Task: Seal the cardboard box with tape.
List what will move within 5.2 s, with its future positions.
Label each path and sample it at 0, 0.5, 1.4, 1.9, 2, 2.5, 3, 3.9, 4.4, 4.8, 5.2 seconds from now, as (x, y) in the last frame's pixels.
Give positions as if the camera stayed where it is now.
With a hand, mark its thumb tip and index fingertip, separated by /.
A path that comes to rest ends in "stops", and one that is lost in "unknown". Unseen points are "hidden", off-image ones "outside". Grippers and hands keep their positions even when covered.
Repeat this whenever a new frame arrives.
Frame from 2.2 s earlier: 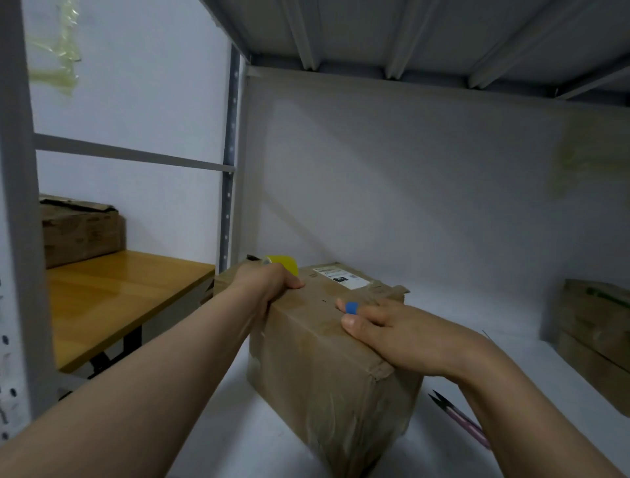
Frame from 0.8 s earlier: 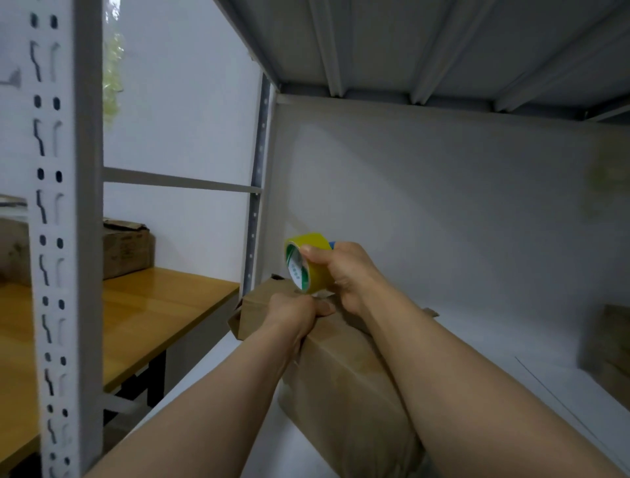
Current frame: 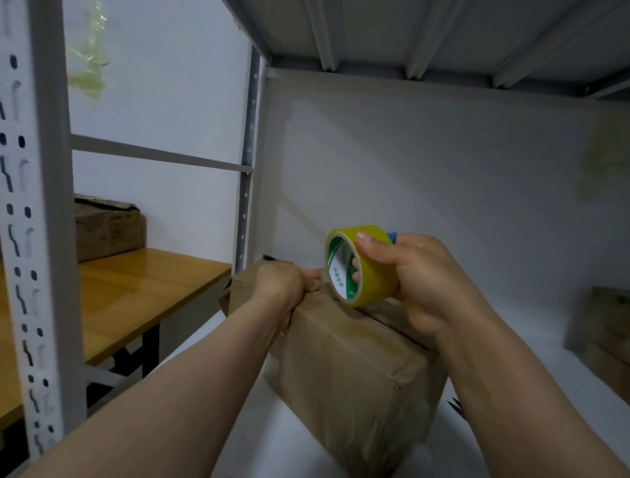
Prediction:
brown cardboard box: (352, 375) (353, 377) (360, 378) (362, 381) (363, 382) (363, 381) (371, 391) (371, 394) (374, 383) (369, 386) (353, 366)
yellow tape roll: (360, 265) (371, 283) (372, 277) (379, 282) (389, 284) (429, 315) (435, 312) (507, 445) (479, 447) (487, 377) (419, 444)
left hand: (315, 285)/(318, 276) (308, 285)/(324, 283) (372, 316)/(359, 275) (380, 333)/(358, 283) (378, 329)/(366, 289) (380, 323)/(389, 320) (417, 392)/(422, 321) (417, 381)/(423, 324) (417, 398)/(440, 327) (396, 329)/(426, 312) (366, 380)/(400, 322)
right hand: (353, 238)/(352, 251) (383, 264)/(365, 267) (390, 277)/(370, 271) (399, 260)/(382, 275) (410, 250)/(391, 270) (458, 258)/(413, 292) (466, 278)/(429, 292) (518, 398)/(492, 413) (494, 416)/(456, 413) (504, 356)/(479, 348) outside/(394, 448)

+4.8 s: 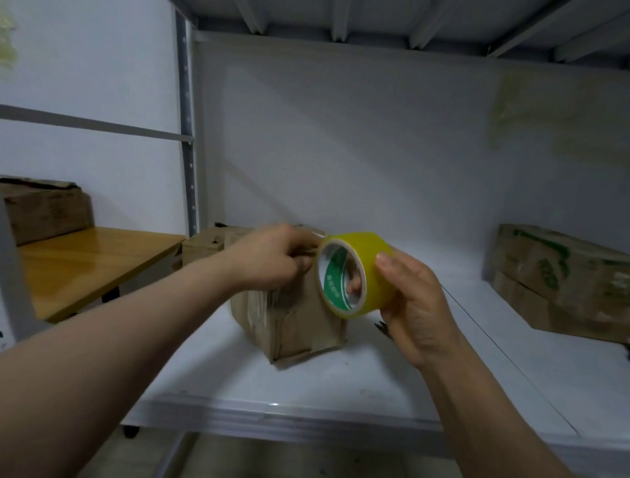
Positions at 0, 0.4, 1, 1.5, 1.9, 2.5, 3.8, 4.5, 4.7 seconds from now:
brown cardboard box: (290, 306) (279, 294) (275, 284) (315, 270) (305, 305) (302, 296) (302, 306) (299, 305) (298, 301)
yellow tape roll: (355, 274) (315, 333) (301, 286) (266, 136) (294, 179) (292, 181) (364, 249) (346, 315) (334, 308)
left hand: (308, 258)/(334, 244) (285, 299)/(315, 255) (279, 294)/(247, 233) (241, 180)/(240, 209) (329, 240)/(315, 182) (243, 201)/(258, 180) (298, 230)/(300, 212) (350, 252)/(345, 220) (342, 252)/(347, 222)
right hand: (364, 256)/(353, 256) (318, 355)/(305, 344) (306, 318)/(301, 281) (289, 118)/(304, 179) (297, 191)/(303, 198) (305, 187)/(306, 204) (365, 160)/(383, 225) (359, 257)/(346, 279) (351, 250)/(338, 269)

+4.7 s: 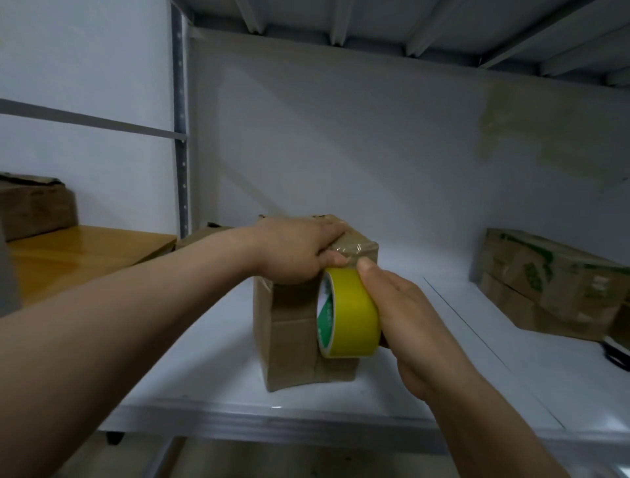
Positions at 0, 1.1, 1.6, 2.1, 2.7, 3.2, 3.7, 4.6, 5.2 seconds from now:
brown cardboard box: (307, 306) (309, 305) (314, 293) (316, 282) stops
yellow tape roll: (348, 312) (334, 371) (331, 374) (337, 374) (347, 375) (328, 377) (333, 375) (309, 418) (367, 378)
pink thread snips: hidden hidden (383, 341) (403, 272) (333, 268) (393, 298) (359, 313) (335, 317) (387, 296)
left hand: (348, 256)/(351, 226) (340, 286)/(350, 236) (315, 293)/(294, 273) (342, 306)/(318, 329) (338, 320)/(339, 322) (349, 318)/(346, 321) (349, 315)/(341, 320) (345, 355)/(346, 353) (354, 312)/(375, 300)
right hand: (361, 256)/(347, 273) (325, 292)/(331, 331) (398, 351)/(393, 337) (404, 263)/(392, 280) (334, 264)/(325, 267) (391, 299)/(383, 299) (353, 309)/(357, 313) (320, 323)/(317, 338) (349, 324)/(344, 298)

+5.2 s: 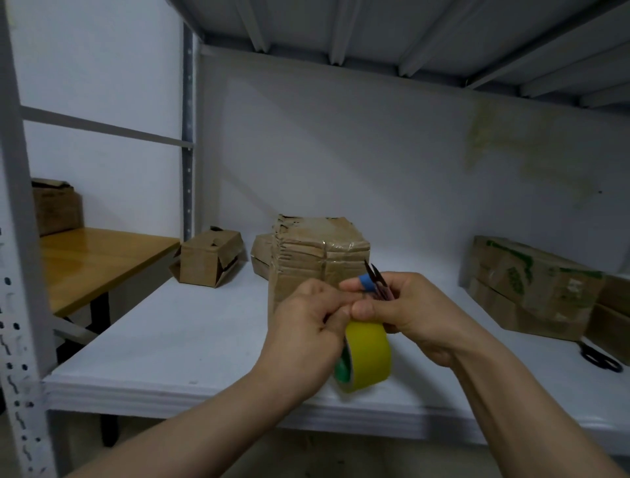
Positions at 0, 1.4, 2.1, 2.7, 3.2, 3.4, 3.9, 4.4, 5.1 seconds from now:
brown cardboard box: (319, 271) (319, 271) (319, 271) (319, 271) (322, 289) (317, 288) (315, 287) (312, 287) (302, 287)
yellow tape roll: (362, 355) (347, 324) (340, 304) (443, 335) (424, 350) (419, 333) stops
pink thread snips: (379, 284) (369, 286) (380, 279) (429, 310) (401, 321) (379, 333) (400, 358) stops
left hand: (351, 302)/(370, 292) (377, 324)/(335, 281) (364, 322)/(352, 266) (324, 271)/(318, 218) (332, 260)/(316, 219) (323, 261)/(311, 221) (339, 264)/(309, 221) (309, 263)/(277, 196) (280, 250)/(288, 233)
right hand: (346, 312)/(342, 290) (349, 295)/(351, 304) (351, 291)/(371, 312) (431, 315)/(439, 324) (402, 316)/(412, 316) (394, 339)/(389, 326) (348, 188)/(352, 207) (311, 215)/(315, 215) (300, 229)/(327, 239)

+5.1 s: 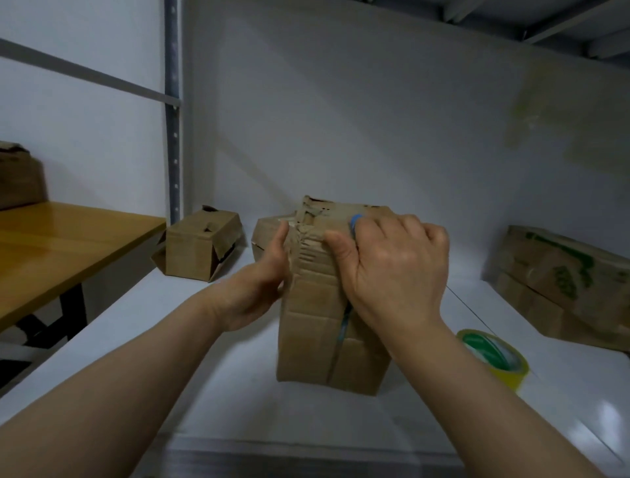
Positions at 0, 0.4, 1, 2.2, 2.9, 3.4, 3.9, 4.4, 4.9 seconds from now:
brown cardboard box: (330, 301) (338, 297) (371, 336) (328, 392) (418, 428) outside outside (335, 427) (333, 419)
left hand: (304, 253)/(306, 222) (287, 224)/(331, 250) (303, 202)/(344, 248) (326, 333)/(312, 256) (375, 383)/(367, 206) (319, 345)/(288, 234) (313, 376)/(307, 283) (338, 293)/(351, 287) (332, 291)/(331, 260)
right hand: (335, 223)/(364, 234) (327, 216)/(364, 241) (338, 184)/(365, 222) (307, 283)/(346, 298) (358, 184)/(361, 227) (247, 206)/(246, 265) (268, 268)/(341, 276) (314, 219)/(342, 247) (304, 247)/(324, 238)

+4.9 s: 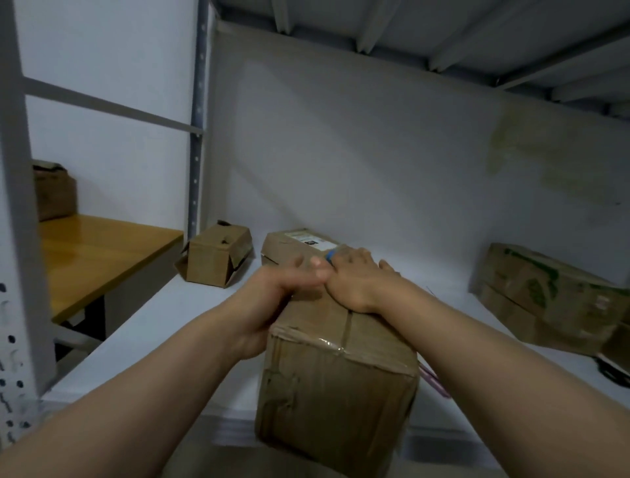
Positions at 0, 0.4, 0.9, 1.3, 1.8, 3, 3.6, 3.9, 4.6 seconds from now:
brown cardboard box: (340, 365) (348, 345) (344, 341) (343, 341) (372, 297) (358, 305) (371, 335) (344, 324) (372, 316)
left hand: (337, 287)/(335, 265) (344, 338)/(326, 272) (347, 349)/(329, 282) (340, 376)/(313, 277) (359, 369)/(326, 239) (323, 366)/(312, 302) (325, 291)/(325, 315) (309, 272)/(329, 278) (353, 287)/(349, 267)
right hand: (314, 256)/(327, 249) (319, 240)/(330, 239) (306, 268)/(319, 279) (314, 302)/(348, 302) (337, 195)/(370, 229) (379, 237)/(394, 222) (397, 275)/(404, 277) (370, 270)/(385, 260) (376, 289)/(387, 240)

